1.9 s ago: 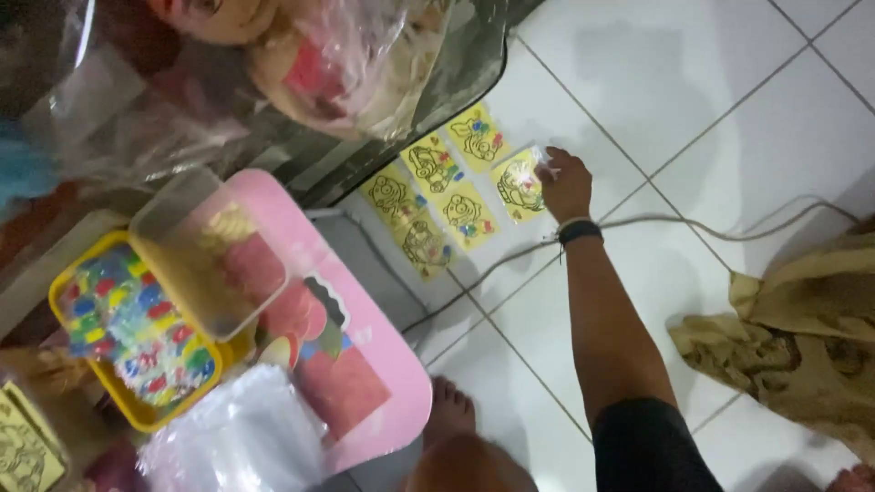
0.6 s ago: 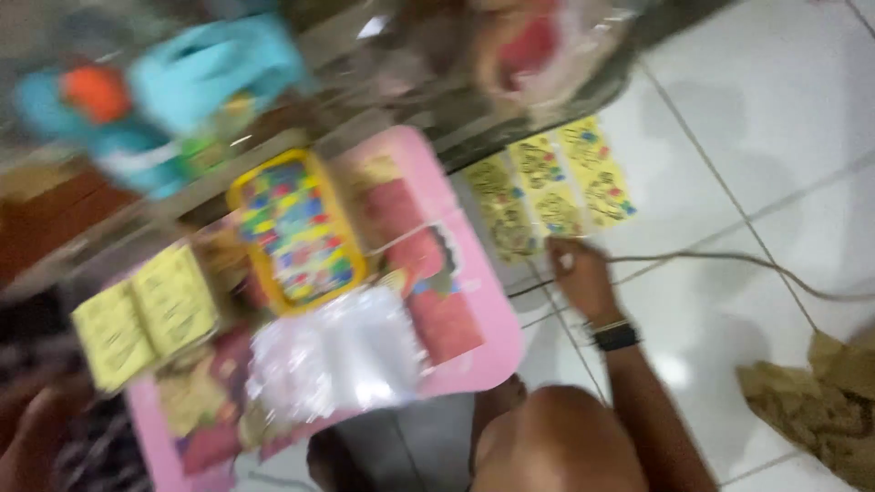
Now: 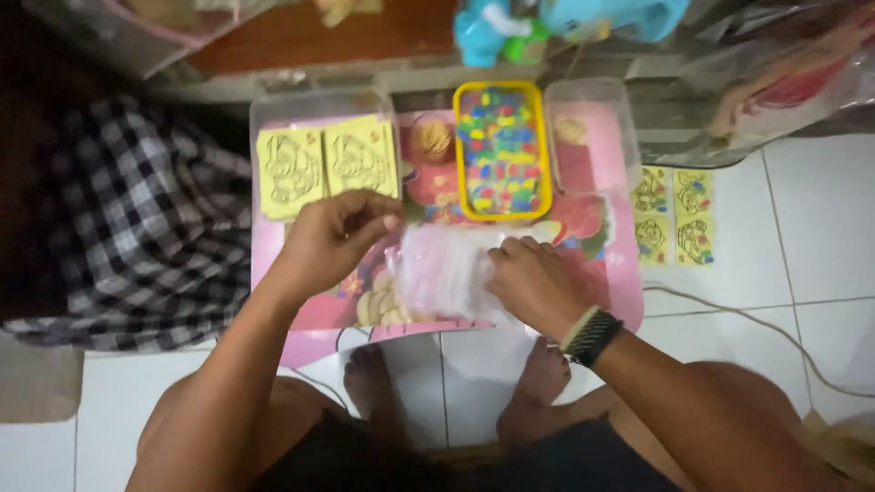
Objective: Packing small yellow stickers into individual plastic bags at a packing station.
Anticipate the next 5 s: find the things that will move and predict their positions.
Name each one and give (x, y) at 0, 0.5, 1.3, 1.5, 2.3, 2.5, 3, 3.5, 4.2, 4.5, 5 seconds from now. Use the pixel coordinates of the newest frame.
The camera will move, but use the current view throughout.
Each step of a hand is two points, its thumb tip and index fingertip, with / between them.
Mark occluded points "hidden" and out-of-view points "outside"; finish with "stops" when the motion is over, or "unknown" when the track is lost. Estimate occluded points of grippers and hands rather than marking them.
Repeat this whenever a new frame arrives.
small clear plastic bag: hidden (496, 267) (472, 249) (446, 259) (463, 272) (457, 271) (452, 276) (444, 263) (399, 245) (264, 147) (249, 143)
yellow car sticker: (361, 160) (361, 160) (361, 160) (361, 160) (361, 160) (361, 160) (361, 160) (361, 160) (361, 160) (361, 160) (387, 170)
left hand: (388, 231)/(394, 214) (334, 222)/(341, 203) (394, 297)/(394, 257) (436, 301)/(428, 237) (452, 272)/(463, 256) (445, 273)/(451, 259) (444, 293)/(449, 261) (439, 281)/(452, 219) (401, 269)/(409, 233) (282, 205)/(272, 182) (261, 195)/(250, 159)
right hand: (492, 281)/(498, 261) (492, 251)/(503, 241) (504, 219)/(499, 222) (477, 230)/(472, 237) (470, 232)/(470, 227) (470, 242)/(470, 221) (470, 265)/(470, 262) (489, 287)/(479, 248) (417, 236)/(417, 237) (400, 174)/(392, 152) (405, 184)/(405, 128)

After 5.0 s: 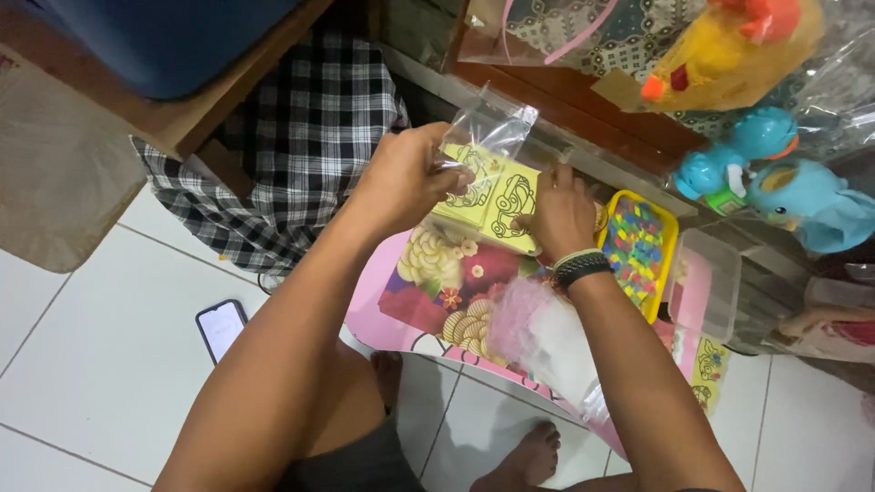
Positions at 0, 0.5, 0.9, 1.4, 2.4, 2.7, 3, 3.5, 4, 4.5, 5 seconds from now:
small clear plastic bag: (481, 137) (494, 150) (543, 255) (554, 281) (554, 301) (564, 289) (576, 284) (558, 297) (524, 250) stops
yellow car sticker: (513, 206) (591, 222) (703, 235) (642, 258) (634, 274) (594, 297) (606, 292) (581, 306) (539, 257) stops
small multicolored sachet: hidden hidden hidden hidden hidden hidden hidden hidden hidden (593, 255) (622, 255)
left hand: (460, 183)/(467, 147) (472, 192)/(475, 165) (520, 266)/(540, 228) (540, 291)/(544, 273) (558, 295)/(562, 289) (557, 295)/(559, 288) (555, 308)/(556, 297) (546, 310)/(551, 290) (508, 271)/(511, 252) stops
right hand: (516, 224)/(544, 181) (610, 225)/(622, 215) (709, 255)/(717, 255) (659, 261)/(658, 260) (658, 268)/(658, 247) (614, 285)/(612, 268) (620, 283)/(628, 269) (600, 286)/(600, 282) (620, 259)/(620, 245) (583, 265)/(595, 259) (637, 256)/(644, 244)

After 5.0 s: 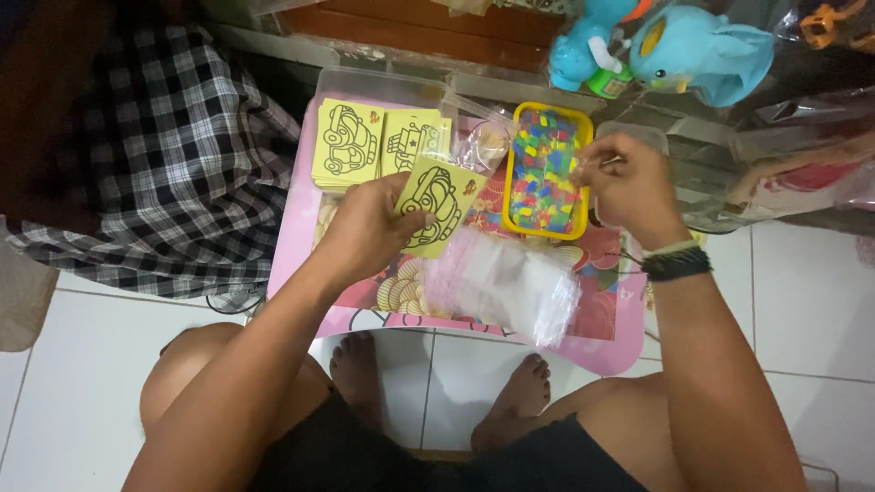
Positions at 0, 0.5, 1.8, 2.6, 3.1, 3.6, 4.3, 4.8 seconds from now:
small clear plastic bag: (440, 201) (465, 221) (458, 217) (360, 109) (372, 113) (381, 125) (417, 179) (472, 217)
yellow car sticker: (436, 205) (464, 225) (458, 217) (356, 121) (371, 127) (379, 136) (414, 184) (467, 224)
small multicolored sachet: (561, 178) (545, 169) (461, 242) (355, 150) (369, 161) (377, 167) (411, 206) (461, 239)
wooden toothpick: hidden hidden hidden hidden hidden (524, 131) (557, 134) (515, 193)
left hand: (426, 226)/(429, 205) (444, 240)/(451, 220) (464, 228)/(470, 200) (350, 126)/(350, 106) (367, 130)/(367, 110) (381, 143)/(380, 127) (408, 188)/(408, 179) (454, 233)/(455, 224)
right hand: (575, 174)/(579, 159) (567, 177)/(568, 173) (490, 170)/(480, 168) (557, 126)/(560, 122) (545, 131)/(546, 129) (531, 128)/(534, 131) (593, 135)/(596, 125) (539, 184)/(543, 180)

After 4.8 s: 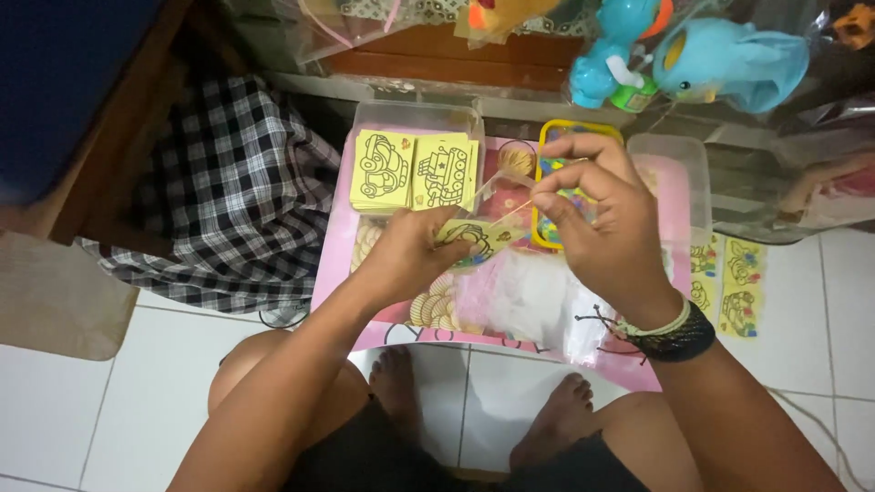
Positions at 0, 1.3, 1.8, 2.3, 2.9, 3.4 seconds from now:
small clear plastic bag: (481, 235) (488, 246) (485, 234) (503, 229) (498, 231) (493, 229)
yellow car sticker: (477, 242) (488, 249) (485, 237) (502, 234) (497, 236) (493, 230)
small multicolored sachet: (472, 257) (495, 263) (490, 253) (501, 258) (498, 258) (494, 248)
left hand: (465, 251)/(465, 243) (488, 267)/(494, 232) (472, 216)/(488, 220) (464, 197)/(457, 132) (478, 222)/(491, 194) (473, 218)/(486, 180)
right hand: (537, 201)/(540, 197) (527, 238)/(529, 234) (528, 222)/(545, 155) (560, 188)/(547, 201) (554, 194)/(560, 178) (532, 222)/(534, 188)

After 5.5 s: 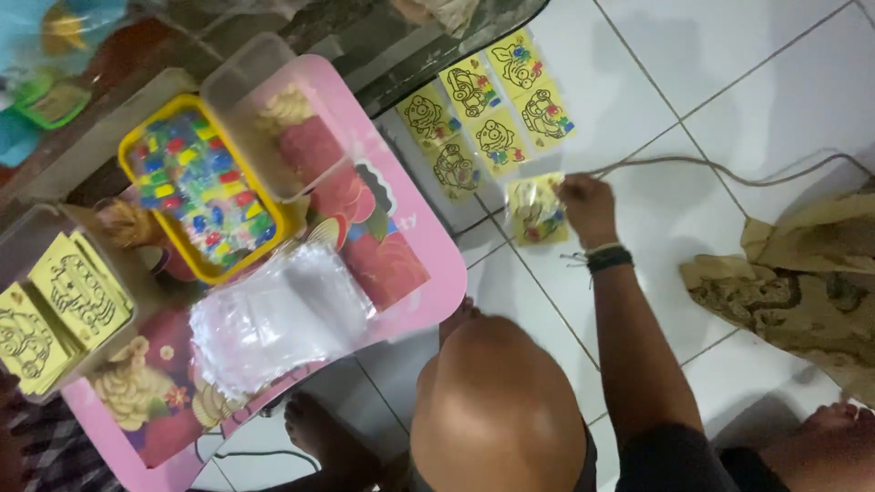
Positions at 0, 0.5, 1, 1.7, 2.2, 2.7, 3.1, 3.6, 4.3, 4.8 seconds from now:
small clear plastic bag: (537, 210) (504, 230) (497, 221) (500, 220) (480, 214) hidden hidden hidden hidden hidden
yellow car sticker: (537, 210) (504, 230) (497, 221) (500, 220) (480, 214) hidden hidden hidden hidden hidden
small multicolored sachet: (550, 225) (511, 245) hidden hidden hidden hidden hidden hidden hidden hidden
small clear plastic bag: hidden hidden hidden hidden hidden (300, 302) (330, 289) (252, 300) (67, 350) (86, 406)
right hand: (557, 188)/(561, 191) (517, 210)/(520, 206) (503, 249)/(505, 228) (505, 251)/(505, 226) (513, 179)/(505, 167) (331, 303)/(316, 270) (331, 271)/(314, 246) (263, 265)/(260, 235) (112, 350)/(121, 328) (84, 400)/outside

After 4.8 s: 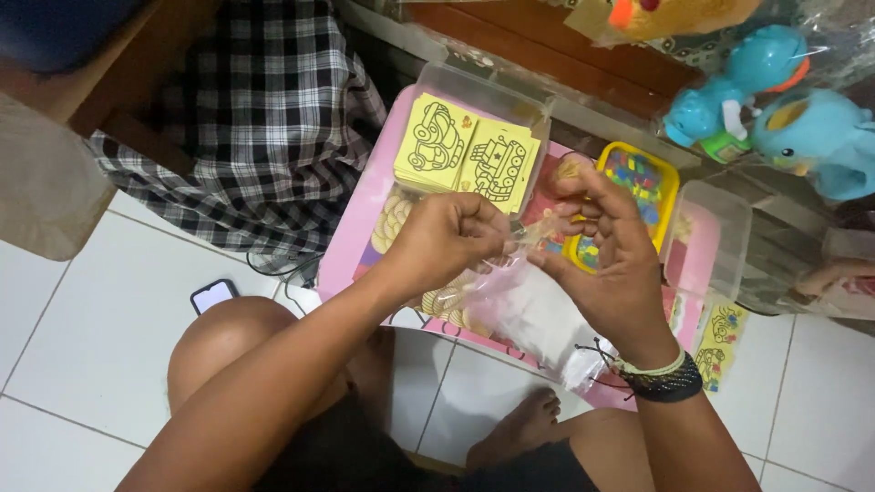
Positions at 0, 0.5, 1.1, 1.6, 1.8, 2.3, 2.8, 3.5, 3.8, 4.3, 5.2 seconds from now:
small clear plastic bag: (509, 253) (521, 258) (522, 221) (512, 207) (452, 101) (423, 52) (443, 73) (533, 233) (531, 257) (551, 260) (495, 225)
yellow car sticker: (433, 141) (433, 141) (433, 141) (433, 141) (433, 141) (439, 141) (561, 150) (638, 195) (609, 221) (559, 264) (495, 231)
left hand: (502, 247)/(503, 232) (508, 263)/(532, 236) (503, 250)/(507, 215) (475, 235)/(495, 223) (433, 152)/(448, 135) (403, 119)/(406, 96) (413, 136)/(417, 118) (520, 251)/(528, 232) (526, 259)/(535, 239) (536, 278)/(532, 270) (480, 247)/(484, 233)
right hand: (532, 258)/(568, 185) (536, 259)/(531, 252) (552, 304)/(532, 247) (543, 233)/(538, 221) (531, 188)/(536, 161) (453, 163)/(482, 118) (606, 149)/(612, 140) (669, 213)/(671, 212) (651, 220)/(654, 205) (601, 245)/(605, 230) (621, 216)/(622, 207)

